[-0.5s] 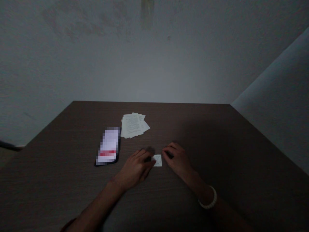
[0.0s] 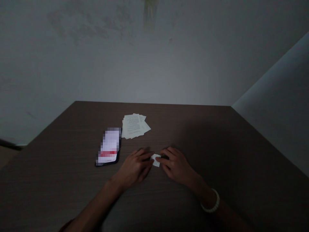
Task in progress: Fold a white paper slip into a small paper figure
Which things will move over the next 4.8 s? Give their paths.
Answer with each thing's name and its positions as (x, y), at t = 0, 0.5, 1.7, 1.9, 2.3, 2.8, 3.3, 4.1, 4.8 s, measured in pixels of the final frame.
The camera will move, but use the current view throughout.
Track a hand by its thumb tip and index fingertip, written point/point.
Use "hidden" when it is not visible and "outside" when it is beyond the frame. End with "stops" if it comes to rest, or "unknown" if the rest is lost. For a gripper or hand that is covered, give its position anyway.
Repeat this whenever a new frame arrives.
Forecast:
left hand: (151, 166)/(155, 165) (151, 167)/(152, 168) (149, 158)/(151, 156) (150, 157)/(152, 158) (151, 158)/(153, 160) (152, 161)/(154, 162) (149, 159)/(149, 162) (146, 159)/(150, 159) (148, 157)/(152, 154)
right hand: (163, 163)/(155, 160) (165, 161)/(160, 158) (160, 157)/(160, 153) (160, 157)/(159, 151) (158, 156)/(159, 159) (158, 160)/(157, 161) (161, 158)/(161, 161) (165, 155)/(161, 158) (161, 158)/(158, 159)

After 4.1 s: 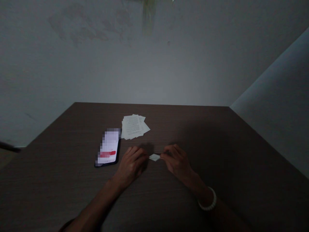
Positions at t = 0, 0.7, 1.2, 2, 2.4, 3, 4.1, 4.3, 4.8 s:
left hand: (146, 159)/(150, 159) (148, 158)/(151, 155) (149, 161)/(152, 160) (147, 162)/(151, 164) (148, 164)/(151, 164) (148, 164)/(151, 165) (155, 168)/(156, 167) (155, 169)/(156, 169) (154, 167)/(157, 170)
right hand: (164, 155)/(161, 158) (161, 159)/(157, 159) (158, 159)/(158, 159) (159, 160)/(158, 161) (161, 160)/(157, 161) (163, 162)/(157, 163) (163, 163)/(157, 164) (163, 163)/(156, 164) (157, 162)/(158, 164)

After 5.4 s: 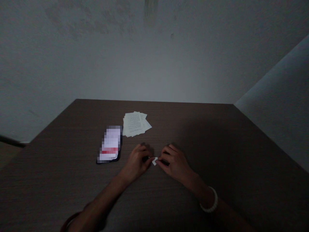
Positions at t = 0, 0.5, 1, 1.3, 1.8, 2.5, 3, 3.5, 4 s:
left hand: (153, 158)/(153, 159) (151, 156)/(151, 159) (147, 155)/(149, 157) (147, 155)/(149, 157) (145, 155)/(150, 158) (146, 156)/(149, 158) (151, 156)/(146, 157) (148, 157)/(147, 157) (144, 158)/(148, 157)
right hand: (157, 161)/(160, 162) (156, 162)/(156, 162) (156, 162)/(157, 162) (156, 162)/(153, 160) (156, 162)/(152, 160) (157, 162)/(157, 161) stops

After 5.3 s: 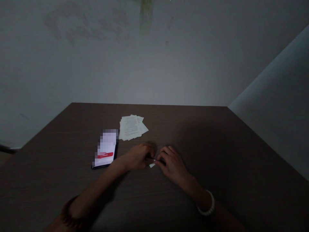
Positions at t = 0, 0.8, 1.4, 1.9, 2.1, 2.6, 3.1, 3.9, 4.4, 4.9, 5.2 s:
small folded white paper slip: (153, 164) (159, 154) (160, 153) (160, 153) (160, 153) (160, 152) (161, 155) (161, 153) stops
left hand: (152, 162)/(153, 159) (158, 155)/(158, 159) (157, 153)/(159, 156) (157, 153)/(158, 157) (157, 153)/(158, 157) (157, 153)/(158, 155) (159, 155)/(159, 158) (156, 153)/(157, 156) (156, 151)/(157, 153) (156, 149)/(158, 151) (157, 149)/(158, 150)
right hand: (156, 162)/(158, 162) (161, 155)/(160, 156) (163, 154)/(162, 155) (164, 154)/(162, 154) (164, 154)/(163, 154) (164, 154)/(163, 153) (164, 155)/(162, 156) (166, 154)/(165, 154) (166, 153)/(164, 153) (164, 152)/(162, 152) (163, 154)/(160, 151)

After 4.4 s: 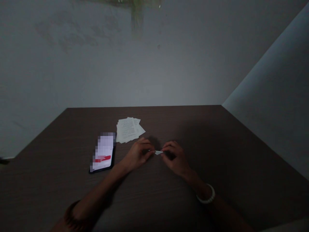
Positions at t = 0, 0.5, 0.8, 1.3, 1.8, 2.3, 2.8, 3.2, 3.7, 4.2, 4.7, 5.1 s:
left hand: (154, 151)/(154, 154) (153, 150)/(155, 151) (154, 150)/(156, 151) (154, 151)/(156, 151) (155, 151)/(157, 151) (157, 152)/(157, 149) (156, 152)/(158, 149) (155, 151)/(159, 151) (154, 154)/(158, 155) (155, 156)/(158, 155) (154, 156)/(157, 158) (155, 156)/(157, 159)
right hand: (163, 153)/(161, 153) (161, 153)/(159, 152) (160, 154)/(157, 152) (160, 153)/(158, 152) (160, 154)/(158, 151) (160, 155)/(158, 151) (160, 155)/(157, 149) (160, 154)/(157, 149) (160, 153)/(158, 153) stops

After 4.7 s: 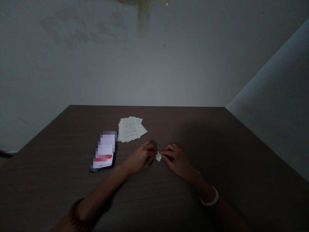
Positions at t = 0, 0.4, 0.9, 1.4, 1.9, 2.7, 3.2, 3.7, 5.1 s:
small folded white paper slip: (158, 156) (158, 156) (157, 157) (157, 156) (159, 156) (159, 154) (160, 162) stops
left hand: (156, 156)/(158, 159) (156, 156)/(159, 160) (155, 158)/(156, 163) (156, 161)/(158, 156) (155, 160)/(160, 156) (158, 157)/(157, 163) (158, 161)/(155, 169) (157, 159)/(155, 166) (154, 160)/(157, 163)
right hand: (162, 155)/(158, 154) (164, 157)/(158, 155) (162, 157)/(158, 156) (161, 158)/(158, 153) (161, 155)/(161, 155) (162, 154)/(163, 155) (161, 157)/(160, 158) (160, 157)/(160, 159) (157, 165)/(159, 160)

